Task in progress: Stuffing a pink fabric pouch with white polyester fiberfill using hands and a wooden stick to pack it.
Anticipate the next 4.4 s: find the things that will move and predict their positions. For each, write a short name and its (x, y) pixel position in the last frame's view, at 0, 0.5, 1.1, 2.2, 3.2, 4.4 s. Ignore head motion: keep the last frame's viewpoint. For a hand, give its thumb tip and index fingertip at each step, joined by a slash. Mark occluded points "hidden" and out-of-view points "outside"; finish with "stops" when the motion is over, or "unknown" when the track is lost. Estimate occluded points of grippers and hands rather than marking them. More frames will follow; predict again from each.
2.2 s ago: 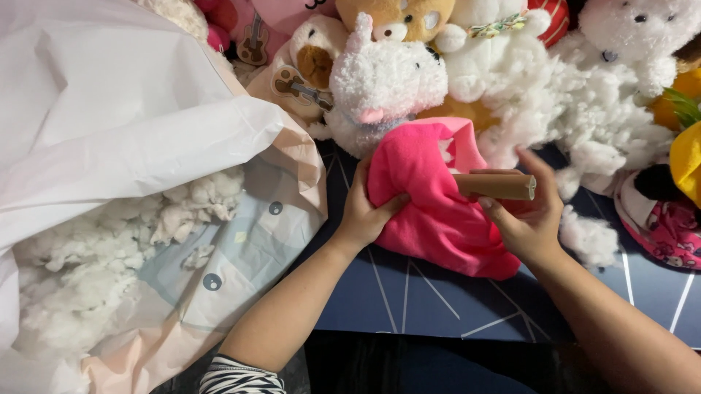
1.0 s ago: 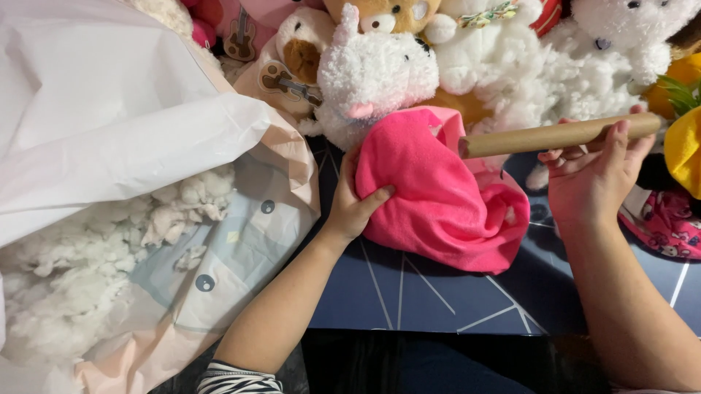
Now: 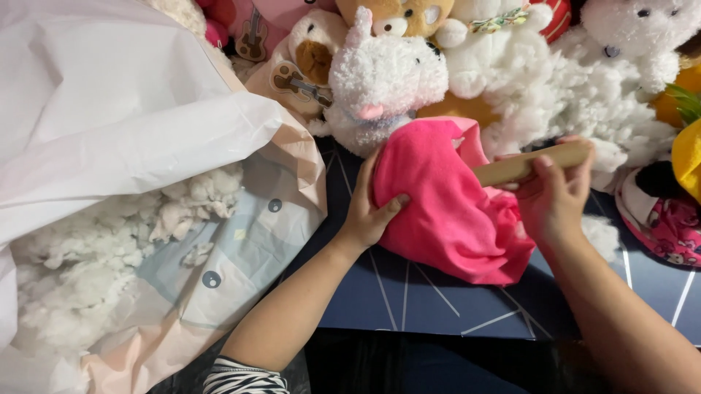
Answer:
brown stuffing stick: (526, 165) (487, 196) (508, 151) (503, 167) (473, 180) (486, 167)
left hand: (410, 197)/(383, 143) (421, 200)/(390, 146) (378, 176)/(381, 136) (385, 178)/(393, 152) (383, 172)/(391, 155) (387, 177)/(386, 146)
right hand: (544, 159)/(565, 144) (474, 205)/(508, 184) (544, 153)/(570, 149) (525, 165)/(550, 153) (486, 179)/(497, 166) (507, 169)/(532, 147)

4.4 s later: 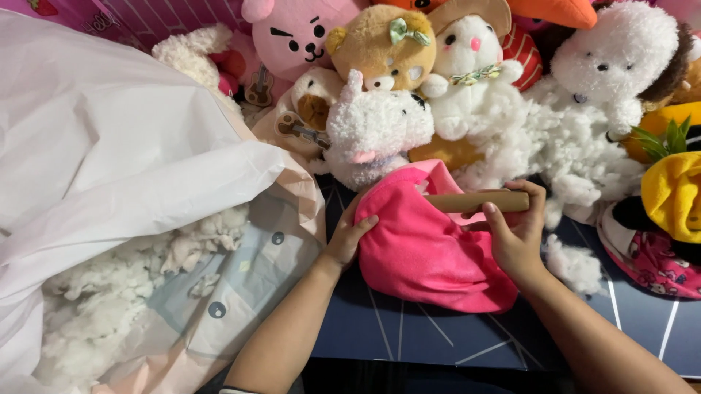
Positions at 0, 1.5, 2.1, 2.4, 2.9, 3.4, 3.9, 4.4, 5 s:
pink fabric pouch: (429, 243) (426, 252) (431, 258) (432, 261) (421, 289) (429, 244) (435, 244) (423, 262) (437, 252)
brown stuffing stick: (471, 202) (451, 188) (448, 187) (466, 185) (430, 215) (494, 200) (503, 196) (448, 230) (481, 217)
left hand: (380, 213)/(380, 183) (373, 206)/(382, 187) (372, 204)/(386, 193) (373, 198)/(385, 215) (368, 197)/(377, 223) (353, 204)/(368, 217) (376, 205)/(377, 222) (369, 202)/(367, 231) (386, 216)/(379, 206)
right hand: (490, 204)/(511, 185) (456, 189)/(472, 155) (461, 182)/(479, 164) (479, 175)/(498, 157) (417, 229)/(426, 205) (514, 197)/(539, 171) (536, 185)/(560, 165) (436, 235)/(462, 213) (467, 218)/(507, 205)

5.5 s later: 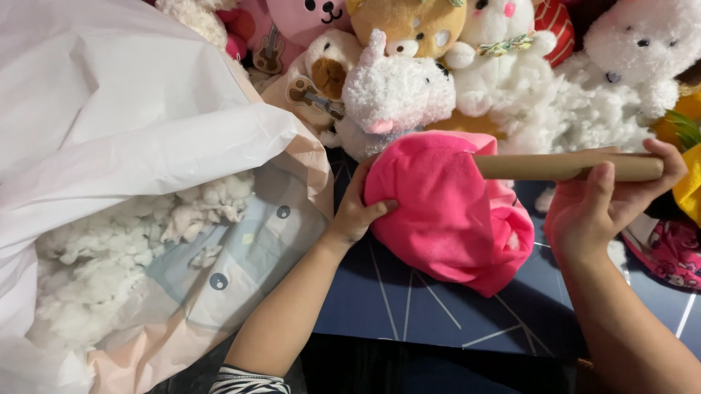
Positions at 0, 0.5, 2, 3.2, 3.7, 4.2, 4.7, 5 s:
pink fabric pouch: (449, 210) (445, 227) (443, 220) (440, 217) stops
brown stuffing stick: (565, 167) (477, 206) (495, 183) (467, 179) (467, 179) (468, 179) (526, 128) (558, 127)
left hand: (394, 202)/(386, 155) (401, 202)/(398, 191) (391, 196)/(393, 164) (390, 185)/(380, 157) (389, 181)/(385, 159) (381, 176)/(375, 146) (381, 194)/(379, 167) (375, 194)/(372, 165)
right hand: (611, 163)/(648, 153) (456, 215)/(488, 193) (514, 181)/(539, 172) (479, 177)/(499, 165) (476, 178)/(498, 167) (480, 184)/(501, 166) (550, 102)/(588, 69) (591, 102)/(616, 77)

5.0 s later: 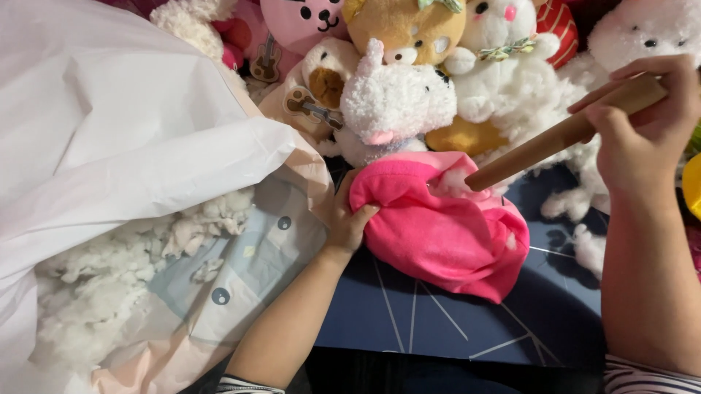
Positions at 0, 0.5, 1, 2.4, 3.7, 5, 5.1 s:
pink fabric pouch: (440, 228) (442, 226) (442, 224) (443, 226) (426, 213) (435, 213) (436, 213)
brown stuffing stick: (564, 134) (508, 139) (541, 136) (504, 149) (456, 191) (495, 158) (488, 167)
left hand: (377, 204)/(373, 174) (381, 201)/(372, 163) (385, 199)/(373, 162) (386, 199)/(374, 161) (392, 227)/(375, 193) (385, 223)/(371, 176) (386, 227)/(374, 174)
right hand: (597, 108)/(623, 82) (533, 115)/(554, 97) (568, 114)/(595, 90) (520, 129)/(532, 114) (447, 198)/(457, 186) (523, 137)/(539, 126) (504, 148)/(521, 136)

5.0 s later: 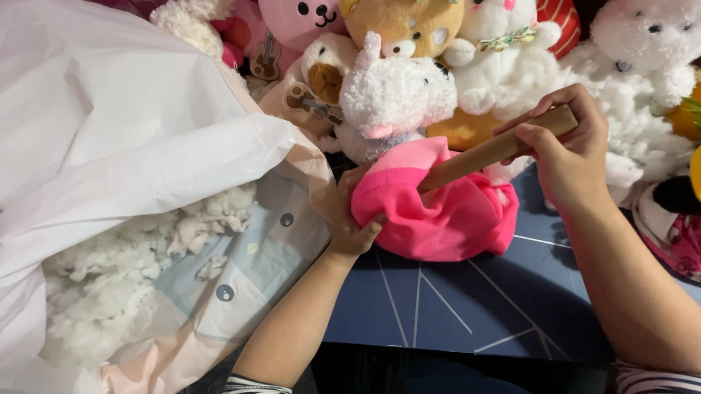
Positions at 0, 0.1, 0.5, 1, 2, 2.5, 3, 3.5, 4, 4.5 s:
pink fabric pouch: (436, 206) (437, 206) (432, 203) (448, 230) (449, 221) (450, 233) (455, 239) (446, 246) (447, 228) (448, 230)
brown stuffing stick: (495, 150) (489, 159) (480, 158) (452, 169) (519, 171) (484, 194) (531, 178) (521, 183) (548, 184) (478, 211)
left hand: (385, 217)/(371, 171) (387, 221)/(373, 168) (372, 193)/(364, 170) (378, 192)/(385, 173) (379, 190)/(384, 161) (393, 190)/(390, 187) (377, 186)/(370, 162) (399, 194)/(389, 171) (420, 219)/(402, 165) (432, 216)/(409, 168)
right hand: (523, 127)/(539, 116) (504, 139)/(521, 127) (492, 143)/(508, 134) (473, 152)/(483, 143) (551, 156)/(567, 152) (487, 192)/(501, 168) (547, 177)/(548, 164) (531, 172)/(526, 167) (561, 185)/(556, 175) (462, 220)/(459, 201)

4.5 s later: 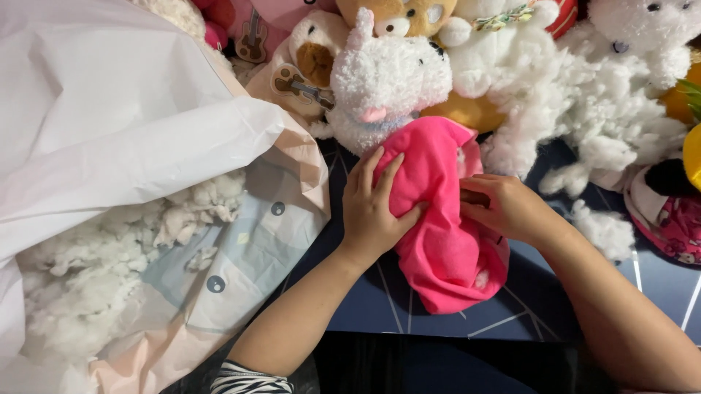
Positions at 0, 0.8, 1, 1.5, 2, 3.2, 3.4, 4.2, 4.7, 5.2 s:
pink fabric pouch: (442, 217) (444, 213) (449, 216) (444, 210) (447, 214) (441, 202) (444, 204) (441, 206) (440, 217) (435, 209)
brown stuffing stick: (472, 197) (546, 168) (516, 181) (541, 166) (514, 175) (512, 165) (510, 171) (484, 162) (464, 182) (545, 182)
left hand: (426, 203)/(402, 154) (405, 206)/(387, 149) (413, 217)/(396, 158) (399, 199)/(387, 154) (402, 206)/(387, 152) (404, 197)/(379, 147) (411, 204)/(384, 148) (383, 174)/(385, 150) (396, 171)/(390, 167) (382, 170)/(380, 161)
right hand: (456, 206)/(452, 187) (557, 171)/(550, 152) (506, 193)/(492, 181) (554, 143)/(555, 147) (520, 158)/(525, 163) (518, 150)/(521, 156) (484, 169)/(489, 177) (497, 151)/(498, 157) (471, 172)/(474, 173) (569, 157)/(579, 164)

